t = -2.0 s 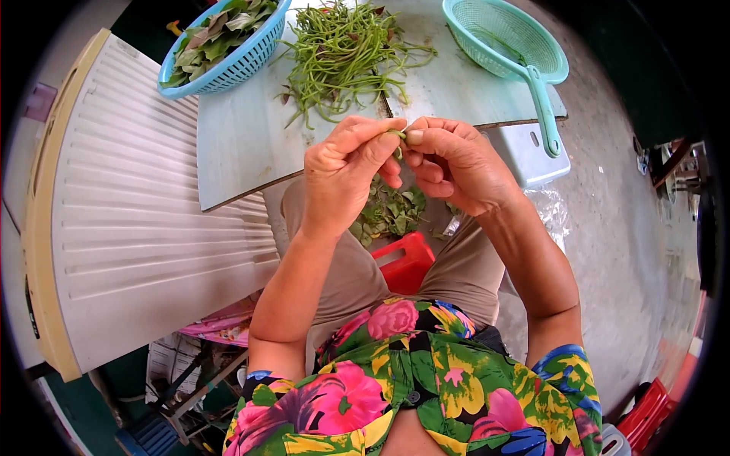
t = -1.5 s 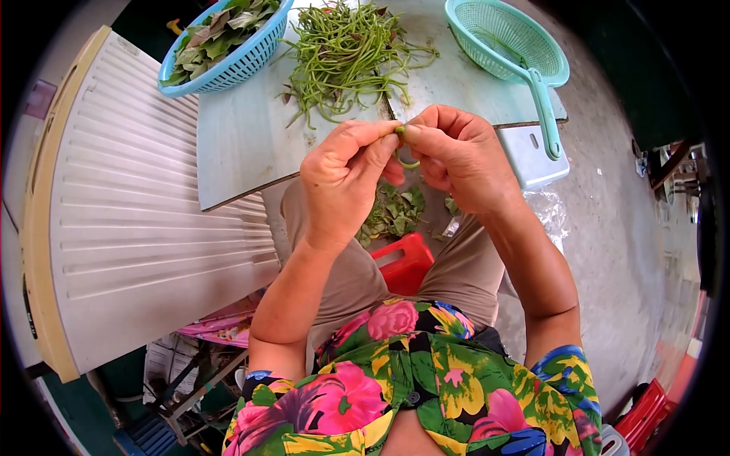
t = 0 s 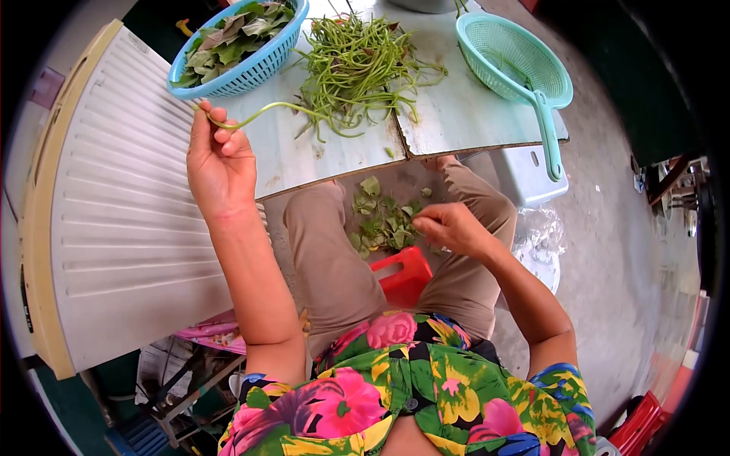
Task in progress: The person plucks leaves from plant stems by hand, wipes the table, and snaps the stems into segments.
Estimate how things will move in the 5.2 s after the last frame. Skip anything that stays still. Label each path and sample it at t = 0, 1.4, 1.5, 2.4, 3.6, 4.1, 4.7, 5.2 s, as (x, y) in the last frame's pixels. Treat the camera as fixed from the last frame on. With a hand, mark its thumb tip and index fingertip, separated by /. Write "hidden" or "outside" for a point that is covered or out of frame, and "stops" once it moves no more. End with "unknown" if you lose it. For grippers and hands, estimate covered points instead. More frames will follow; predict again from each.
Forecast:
long green stem: (268, 107) (417, 141) (396, 145) (311, 142) hidden hidden hidden hidden
short green stem: hidden hidden hidden hidden hidden (366, 117) (548, 19) hidden
left hand: (194, 114)/(203, 105) (409, 138)/(412, 129) (409, 158)/(408, 150) (273, 97)/(280, 90) (326, 51)/(328, 55) (373, 92)/(369, 93) (349, 108)/(349, 102) (354, 64)/(351, 63)
right hand: (417, 225)/(420, 222) (439, 146)/(439, 133) (443, 146)/(447, 137) (418, 232)/(422, 223) (456, 128)/(458, 120) (409, 86)/(405, 88) (560, 31)/(559, 16) (473, 132)/(473, 117)

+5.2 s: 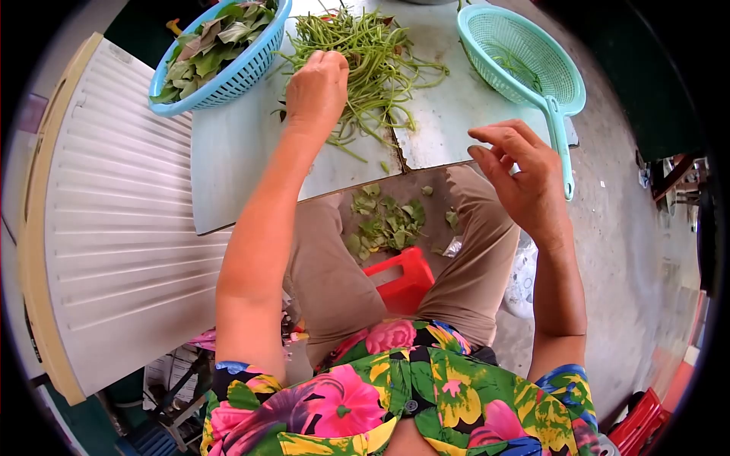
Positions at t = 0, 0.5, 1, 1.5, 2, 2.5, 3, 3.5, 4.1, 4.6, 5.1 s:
branched green stem: hidden hidden (317, 43) (387, 64) outside hidden hidden hidden hidden hidden hidden
curved green stem: hidden hidden hidden hidden hidden hidden hidden hidden (297, 9) (444, 145) (452, 168)
left hand: (342, 68)/(340, 67) (326, 48)/(323, 43) (314, 46)/(313, 45) (322, 84)/(318, 61) (314, 100)/(317, 86) (380, 108)/(381, 99) (321, 31)/(327, 36) (330, 64)/(326, 51) outside (433, 141)/(450, 122) (437, 174)/(439, 163)
right hand: (478, 154)/(479, 135) (447, 216)/(448, 202) (413, 164)/(411, 139) (408, 57)/(395, 57) (598, 8)/outside (555, 163)/(546, 147) (474, 213)/(469, 206) (437, 186)/(441, 184) (440, 218)/(442, 217) (457, 160)/(472, 133) (466, 183)/(471, 174)

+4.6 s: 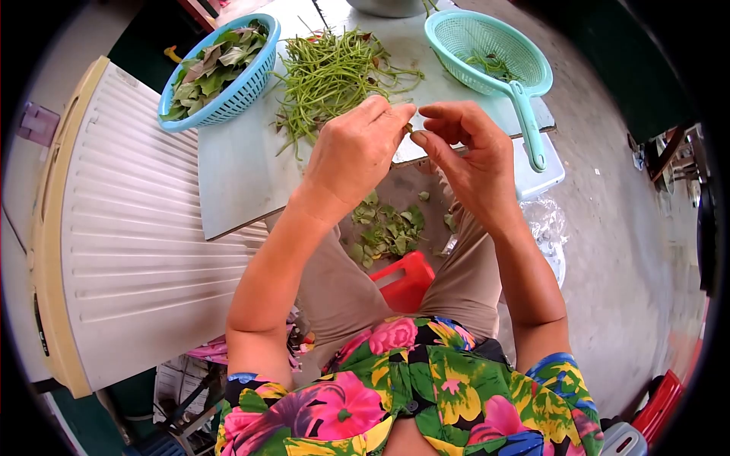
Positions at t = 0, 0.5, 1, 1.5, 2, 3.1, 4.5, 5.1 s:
curved green stem: (407, 128) (415, 144) (417, 150) (423, 165) (283, 137) hidden hidden hidden
slender green stem: hidden hidden hidden hidden hidden hidden (393, 224) (422, 328)
left hand: (398, 126)/(409, 108) (403, 151)/(402, 141) (407, 160)/(411, 151) (407, 171)/(414, 163) (237, 114)/(245, 110) (370, 118)/(376, 104) (376, 216)/(379, 211) (405, 325)/(414, 325)
right hand: (418, 138)/(427, 113) (429, 156)/(432, 147) (435, 152)/(440, 147) (432, 162)/(429, 170) (438, 189)/(445, 200) (532, 24)/(527, 23) (411, 220)/(407, 210) (431, 322)/(428, 327)

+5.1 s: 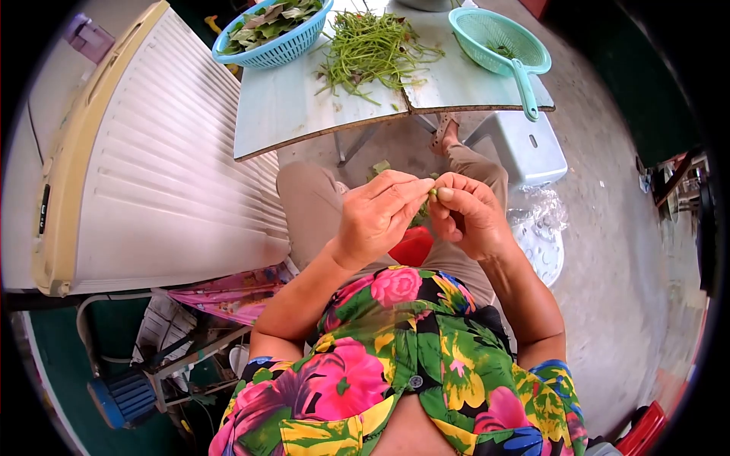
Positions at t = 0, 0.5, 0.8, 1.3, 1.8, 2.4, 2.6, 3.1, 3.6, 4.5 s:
slender green stem: (433, 194) (422, 159) (431, 120) (419, 99) (320, 69) (361, 84) (386, 100) hidden hidden hidden
thin bent green stem: hidden hidden hidden hidden hidden hidden hidden (348, 82) (295, 56) hidden
left hand: (418, 192)/(427, 183) (407, 161)/(409, 152) (420, 132)/(424, 122) (413, 82)/(416, 73) (266, 54)/(273, 50) (340, 73)/(344, 72) (363, 78)/(370, 77) (346, 78)/(334, 86) (287, 70)/(285, 74) (326, 44)/(323, 43)
right hand: (442, 189)/(439, 195) (439, 155)/(441, 158) (445, 120)/(454, 114) (428, 71)/(430, 83) (435, 91)/(438, 102) (400, 98)/(398, 87) (405, 118)/(405, 113) (514, 24)/(516, 23) (424, 86)/(423, 82) (412, 93)/(413, 90)

